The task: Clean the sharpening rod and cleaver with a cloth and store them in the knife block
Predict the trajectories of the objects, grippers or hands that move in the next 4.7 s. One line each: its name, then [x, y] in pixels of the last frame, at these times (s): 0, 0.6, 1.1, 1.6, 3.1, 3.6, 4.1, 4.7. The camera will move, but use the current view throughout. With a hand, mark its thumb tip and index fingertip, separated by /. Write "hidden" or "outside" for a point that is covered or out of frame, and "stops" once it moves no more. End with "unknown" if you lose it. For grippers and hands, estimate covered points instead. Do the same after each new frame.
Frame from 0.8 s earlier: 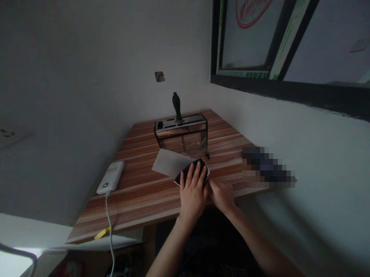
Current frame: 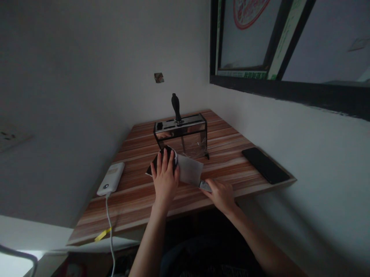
steel cleaver with patterned handle: [185, 169] [183, 169] [185, 170] [175, 167] [183, 170] [190, 173] [175, 167] [168, 165]
black and white cloth: [162, 160] [161, 157] [162, 160] [193, 171] [157, 162] [171, 163] [193, 171] [184, 166]
left hand: [176, 166]/[172, 152] [170, 162]/[164, 148] [176, 167]/[173, 153] [206, 182]/[206, 166] [171, 165]/[164, 151] [184, 171]/[180, 156] [209, 182]/[207, 165] [197, 176]/[197, 161]
right hand: [202, 188]/[206, 185] [202, 187]/[206, 185] [202, 188]/[206, 185] [209, 186]/[207, 186] [202, 188]/[205, 185] [203, 189]/[206, 185] [210, 185]/[207, 186] [204, 189]/[207, 186]

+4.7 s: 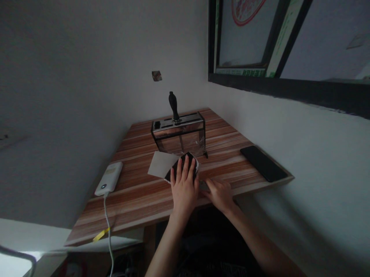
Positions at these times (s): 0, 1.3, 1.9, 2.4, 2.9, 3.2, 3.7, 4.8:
steel cleaver with patterned handle: [166, 164] [161, 163] [173, 166] [188, 170] [180, 170] [183, 170] [173, 167] [181, 171]
black and white cloth: [182, 165] [176, 165] [193, 171] [169, 161] [155, 159] [159, 161] [190, 170] [157, 161]
left hand: [195, 175]/[195, 160] [189, 174]/[189, 158] [206, 182]/[207, 166] [182, 169]/[180, 153] [165, 162]/[158, 148] [173, 166]/[167, 151] [204, 181]/[203, 164] [170, 166]/[167, 152]

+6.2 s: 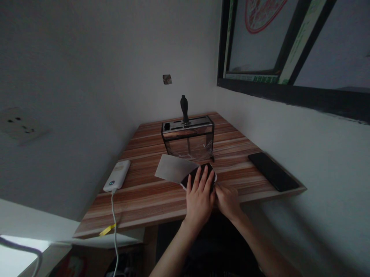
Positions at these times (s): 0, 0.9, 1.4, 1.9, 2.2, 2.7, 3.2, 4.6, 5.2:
steel cleaver with patterned handle: [180, 170] [186, 174] [185, 170] [217, 137] [239, 100] [217, 77] [204, 89] [198, 129] [197, 141]
black and white cloth: [199, 175] [161, 161] [150, 173] [182, 180] [185, 183] [187, 185] stops
left hand: [214, 189]/[214, 172] [173, 167]/[170, 153] [139, 171]/[145, 165] [173, 178]/[173, 170] [179, 180]/[179, 173] [181, 181]/[182, 174] stops
right hand: [216, 188]/[212, 190] [208, 192]/[209, 189] [205, 190]/[210, 188] [234, 164]/[232, 167] [259, 122]/[264, 119] [247, 68]/[259, 58] [216, 59]/[226, 53] [204, 101]/[202, 99] [202, 110]/[203, 111]

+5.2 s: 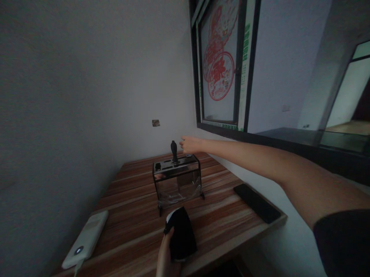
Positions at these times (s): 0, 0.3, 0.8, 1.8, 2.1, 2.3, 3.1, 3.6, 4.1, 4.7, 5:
black and white cloth: [181, 234] [181, 233] [181, 234] [180, 234] [180, 233] [180, 233] [217, 217] [223, 222] [228, 221] stops
left hand: [174, 229]/[174, 222] [174, 230]/[175, 222] [174, 230]/[174, 222] [174, 230]/[175, 222] [174, 230]/[174, 222] [173, 229]/[175, 222] [221, 233]/[225, 212] [214, 232]/[216, 222] [221, 233]/[222, 222] [223, 231]/[224, 219] [205, 219]/[209, 207]
right hand: [188, 150]/[189, 151] [187, 151]/[188, 152] [187, 151]/[189, 152] [187, 146]/[183, 146] [197, 151]/[195, 144] [204, 182]/[202, 179] [229, 208]/[223, 201] [236, 208]/[232, 207] [238, 219]/[231, 211] [239, 215]/[231, 209] [239, 210]/[233, 197]

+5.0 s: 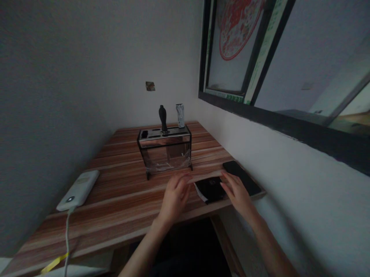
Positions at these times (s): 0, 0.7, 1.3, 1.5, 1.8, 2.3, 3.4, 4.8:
steel cleaver with patterned handle: [176, 148] [176, 148] [177, 148] [176, 148] [177, 148] [192, 143] [209, 146] [208, 147]
clear knife block with black frame: [165, 149] [167, 151] [167, 150] [167, 150] [169, 150] [184, 145] [203, 149] [201, 148]
left hand: [187, 187]/[193, 178] [143, 157]/[142, 138] [146, 158]/[147, 142] [146, 157]/[148, 141] [148, 156]/[149, 140] [164, 151]/[163, 136] [185, 154]/[181, 138] [183, 155]/[179, 138]
right hand: [222, 184]/[220, 172] [191, 151]/[185, 134] [190, 151]/[183, 137] [189, 150]/[183, 136] [190, 148]/[185, 135] [206, 145]/[200, 131] [224, 148]/[219, 137] [223, 149]/[217, 139]

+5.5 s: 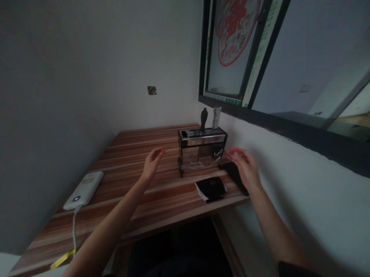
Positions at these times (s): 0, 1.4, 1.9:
left hand: [163, 154]/[163, 149] [161, 167]/[169, 167] [162, 167]/[169, 168]
right hand: [233, 154]/[230, 149] [159, 166]/[154, 174] [158, 166]/[154, 174]

